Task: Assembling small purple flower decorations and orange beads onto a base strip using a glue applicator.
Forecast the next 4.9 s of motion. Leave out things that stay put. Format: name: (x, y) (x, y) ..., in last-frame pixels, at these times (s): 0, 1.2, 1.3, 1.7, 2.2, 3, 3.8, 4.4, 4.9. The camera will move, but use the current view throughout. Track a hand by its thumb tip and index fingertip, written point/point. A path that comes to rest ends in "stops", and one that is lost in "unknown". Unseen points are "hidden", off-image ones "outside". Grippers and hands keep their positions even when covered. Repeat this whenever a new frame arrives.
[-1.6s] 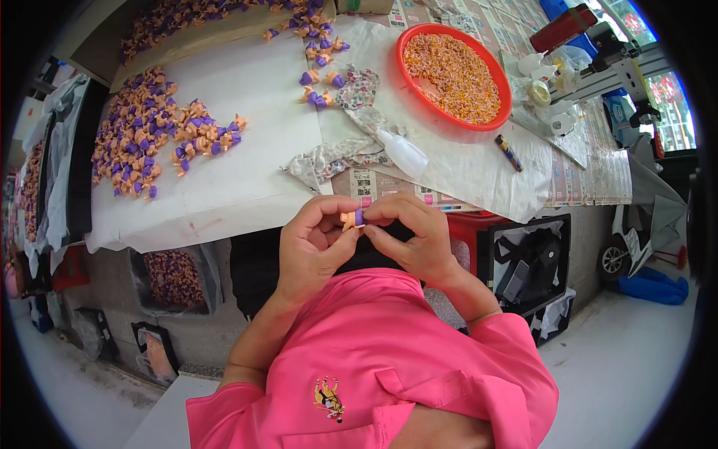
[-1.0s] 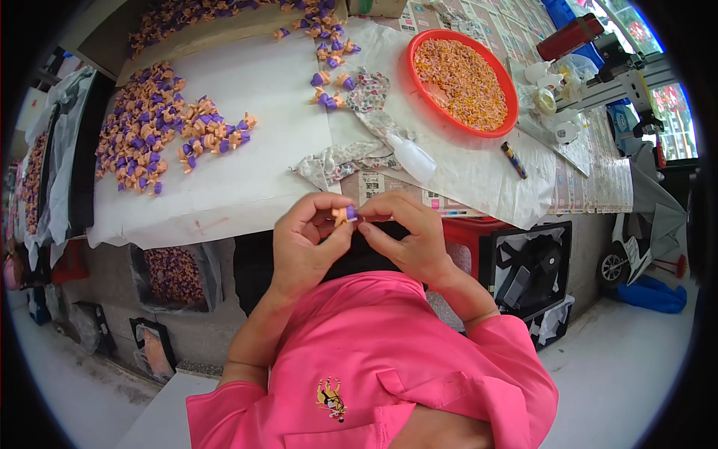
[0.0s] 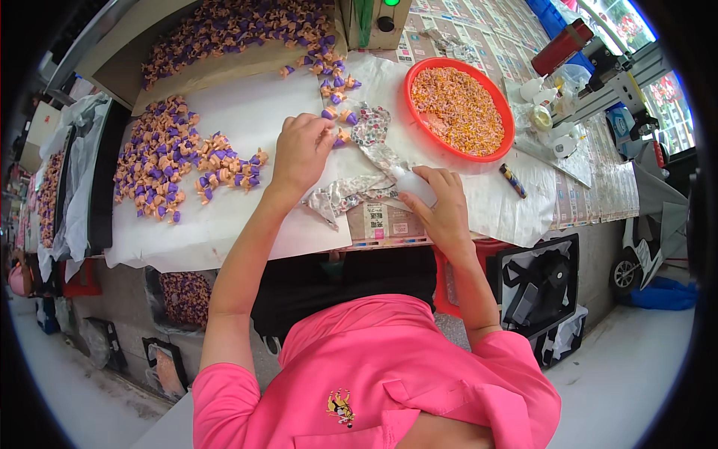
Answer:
white plastic glue bottle: (414, 187) (406, 235) (407, 235) (406, 234) (407, 234) (423, 184) stops
purple and peach toy figure: (328, 134) (337, 231) (338, 231) (340, 232) (339, 232) (353, 224) (351, 225) (351, 240) (352, 247)
tiny orange bead piece: hidden hidden hidden hidden hidden hidden hidden (368, 232) (355, 245)
left hand: (329, 135)/(327, 124) (340, 238)/(337, 223) (341, 238)/(338, 224) (343, 239)/(339, 224) (342, 239)/(338, 225) (358, 229)/(356, 214) (356, 232)/(352, 216) (350, 244)/(351, 231) (349, 254)/(352, 239)
right hand: (408, 195)/(420, 173) (381, 250)/(397, 225) (381, 250)/(396, 225) (380, 250)/(395, 225) (380, 249)/(393, 224) (433, 179)/(442, 168) (453, 122)/(456, 120) (375, 233)/(375, 227) (363, 250)/(359, 243)

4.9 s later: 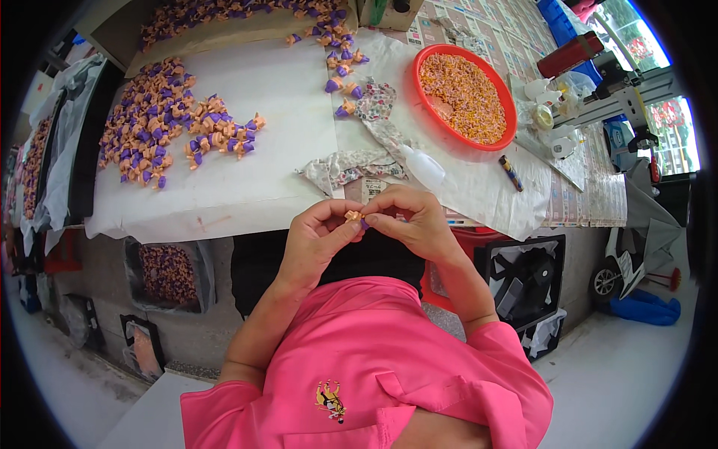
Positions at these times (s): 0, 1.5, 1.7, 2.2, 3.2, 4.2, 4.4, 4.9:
white plastic glue bottle: (423, 167) (423, 167) (423, 167) (423, 167) (427, 169) (441, 171) (449, 166) (441, 167)
purple and peach toy figure: (357, 218) (369, 225) (370, 226) (371, 225) (262, 164) (249, 150) stops
tiny orange bead piece: (362, 214) (379, 218) (384, 215) hidden hidden hidden hidden hidden
left hand: (357, 223)/(360, 207) (374, 231)/(376, 212) (375, 231)/(378, 214) (374, 227)/(378, 211) (259, 165)/(260, 154) (360, 130)/(366, 119) (368, 116)/(374, 106) (364, 98)/(366, 85)
right hand: (371, 220)/(367, 212) (386, 230)/(387, 214) (388, 231)/(392, 212) (388, 227)/(388, 207) (428, 164)/(434, 150) (439, 169)/(451, 147) (449, 162)/(461, 142) (447, 160)/(456, 141)

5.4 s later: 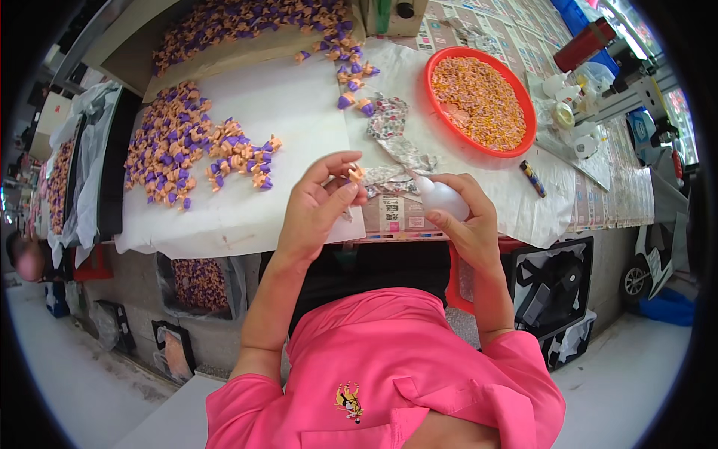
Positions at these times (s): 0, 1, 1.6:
white plastic glue bottle: (443, 200) (437, 235) (442, 233)
purple and peach toy figure: (356, 175) (366, 226) (362, 224)
left hand: (356, 189)/(356, 157) (356, 231)/(361, 213) (365, 226)/(370, 212)
right hand: (424, 218)/(435, 182) (417, 251)/(438, 223) (423, 248)/(441, 219)

